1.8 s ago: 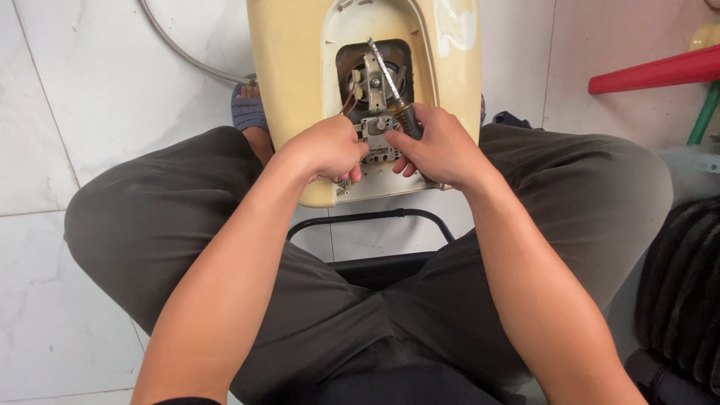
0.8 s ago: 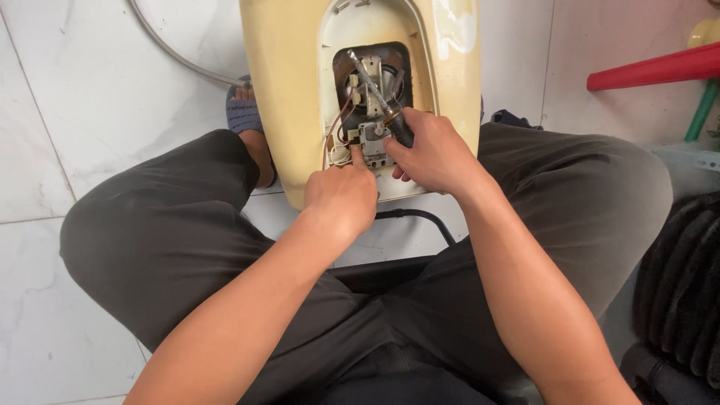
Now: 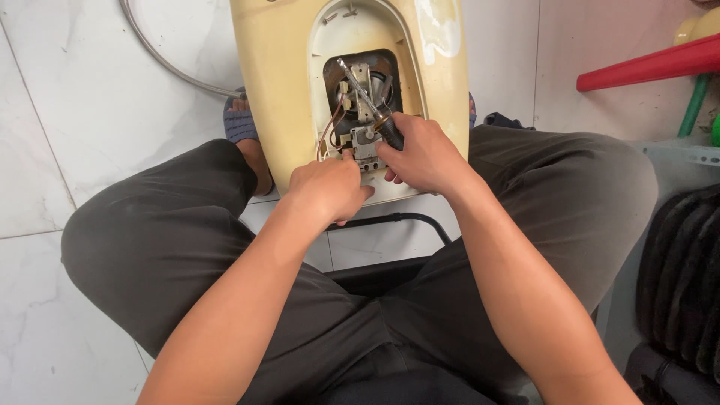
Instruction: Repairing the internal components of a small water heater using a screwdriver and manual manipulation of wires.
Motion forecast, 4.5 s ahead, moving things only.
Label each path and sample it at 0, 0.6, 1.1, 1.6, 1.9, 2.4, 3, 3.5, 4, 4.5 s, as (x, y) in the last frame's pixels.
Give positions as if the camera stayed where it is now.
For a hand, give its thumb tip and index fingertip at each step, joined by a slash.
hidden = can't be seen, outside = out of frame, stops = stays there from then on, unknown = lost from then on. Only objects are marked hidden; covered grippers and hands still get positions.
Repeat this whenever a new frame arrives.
black and orange screwdriver: (388, 130) (386, 132) (385, 133) (391, 139) (389, 140) (389, 133) (406, 136) (443, 54) (396, 81) (434, 120)
removable metal screwdriver shaft: (358, 88) (355, 90) (359, 90) (372, 90) (369, 91) (365, 88) (368, 88) outside (351, 16) (187, 9)
left hand: (362, 186)/(340, 156) (347, 178)/(334, 186) (345, 159)/(336, 168) (358, 158)/(344, 153) (357, 158)/(346, 154) (353, 152)/(346, 173) (310, 139)/(312, 145) (332, 90)/(329, 111) (365, 29)/(385, 24) outside
right hand: (378, 146)/(386, 154) (382, 149)/(386, 156) (375, 150)/(380, 158) (371, 152)/(380, 161) (369, 153)/(378, 163) (376, 152)/(383, 160) (384, 151)/(405, 157) (420, 72)/(427, 70) (384, 87)/(386, 128) (436, 95)/(408, 128)

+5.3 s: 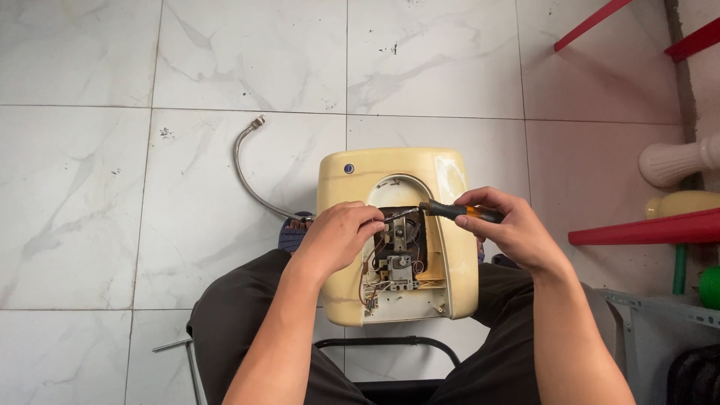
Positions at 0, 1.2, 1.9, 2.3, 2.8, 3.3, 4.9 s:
black and orange screwdriver: (452, 210) (460, 220) (467, 202) (465, 203) (458, 219) (460, 219) (498, 227)
removable metal screwdriver shaft: (398, 215) (404, 219) hidden hidden (398, 231) hidden (428, 242)
left hand: (376, 222)/(380, 227) (380, 219)/(383, 228) (367, 243)/(371, 238) (351, 227)/(352, 219) (372, 235)/(374, 230) (368, 228)/(366, 223) unknown
right hand: (459, 225)/(460, 207) (464, 235)/(463, 213) (441, 212)/(457, 179) (455, 210)/(459, 191) (461, 210)/(455, 217) (459, 213)/(452, 214) (521, 210)/(511, 214)

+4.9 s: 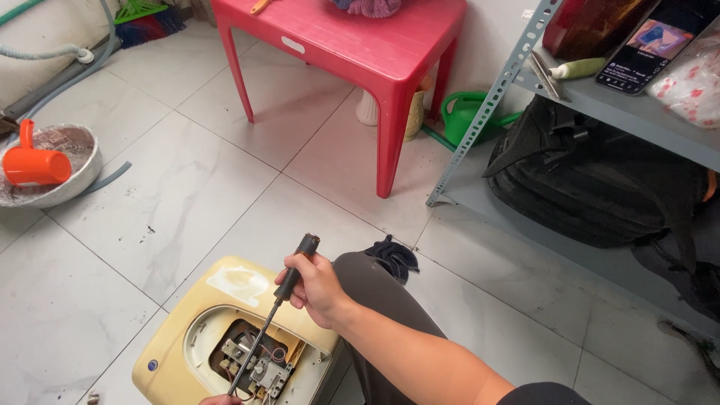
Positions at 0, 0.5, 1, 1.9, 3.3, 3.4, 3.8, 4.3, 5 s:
black and orange screwdriver: (290, 279) (290, 277) (272, 292) (300, 256) (337, 222) (339, 220) (312, 214) (264, 219) (249, 231)
removable metal screwdriver shaft: (253, 349) (253, 347) (246, 355) (272, 301) (343, 246) (347, 243) (295, 245) (241, 240) hidden
right hand: (287, 257)/(290, 262) (286, 259)/(288, 263) (271, 278)/(267, 283) (296, 240)/(293, 246) unknown

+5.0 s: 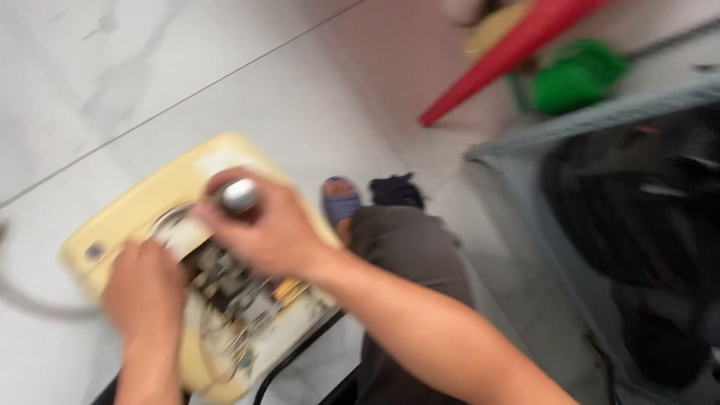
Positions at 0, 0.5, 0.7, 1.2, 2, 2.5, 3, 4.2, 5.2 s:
black and orange screwdriver: (234, 200) (236, 208) (234, 206) (256, 186) (320, 180) (226, 240) (240, 237) (235, 234) (240, 232)
removable metal screwdriver shaft: hidden hidden hidden hidden (269, 208) (207, 273) hidden hidden hidden
left hand: (164, 256)/(160, 260) (158, 253)/(148, 260) (166, 257)/(162, 269) (166, 297)/(164, 280) (207, 265)/(207, 261) (217, 287)/(222, 273) (209, 277)/(210, 261) (216, 270)/(205, 267) (195, 269)/(194, 259)
right hand: (203, 215)/(208, 199) (210, 226)/(214, 208) (206, 223)/(209, 212) (248, 188)/(246, 174) (321, 171)/(319, 161) (216, 256)/(210, 233) (225, 255)/(226, 238) (220, 252)/(221, 233) (225, 249)/(224, 233)

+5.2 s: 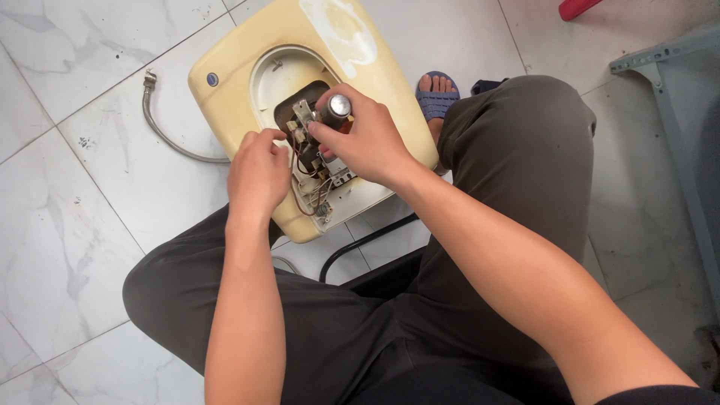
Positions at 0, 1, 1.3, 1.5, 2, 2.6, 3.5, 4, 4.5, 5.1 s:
black and orange screwdriver: (333, 113) (339, 114) (340, 112) (339, 111) (340, 109) (339, 109) (372, 62) (385, 50) stops
removable metal screwdriver shaft: hidden hidden hidden hidden hidden (305, 150) (303, 104) (312, 95) (312, 96) (319, 103)
left hand: (283, 151)/(283, 143) (266, 146)/(282, 140) (273, 151)/(280, 144) (280, 149)/(284, 146) (294, 167)/(300, 148) (306, 168)/(305, 152) (286, 125)/(286, 122) (279, 124)/(285, 107) (278, 126)/(282, 108) (289, 135)/(293, 120)
right hand: (317, 128)/(317, 112) (319, 122)/(323, 108) (323, 123)/(328, 108) (322, 123)/(327, 107) (324, 119)/(330, 103) (328, 116)/(332, 99) (385, 45)/(385, 32) (406, 22)/(395, 16) (400, 17)/(392, 22) (401, 15)/(393, 15)

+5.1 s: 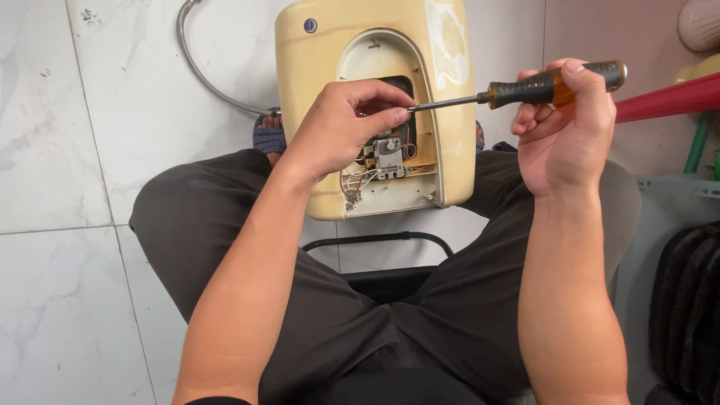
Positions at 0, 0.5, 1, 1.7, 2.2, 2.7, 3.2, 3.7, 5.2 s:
black and orange screwdriver: (538, 88) (542, 96) (518, 110) (456, 118) (442, 125) (438, 127) (434, 130) (430, 131) (423, 137)
removable metal screwdriver shaft: (443, 104) (450, 125) (438, 143) (413, 154) (400, 160) (398, 160) (398, 162) hidden hidden
small metal screw: (408, 110) (416, 136) hidden hidden hidden hidden hidden hidden hidden
left hand: (403, 119)/(411, 107) (409, 144)/(416, 135) (410, 154)/(411, 154) (390, 158)/(409, 158) (380, 162)/(392, 168) (380, 161)/(389, 169) (383, 160)/(391, 165) (384, 155)/(390, 155) (378, 157)/(393, 155)
right hand: (578, 71)/(559, 67) (585, 76)/(567, 73) (531, 100)/(535, 82) (440, 120)/(451, 109) (422, 129)/(431, 118) (416, 132)/(427, 120) (410, 141)/(418, 127) (405, 143)/(413, 129) (400, 154)/(406, 131)

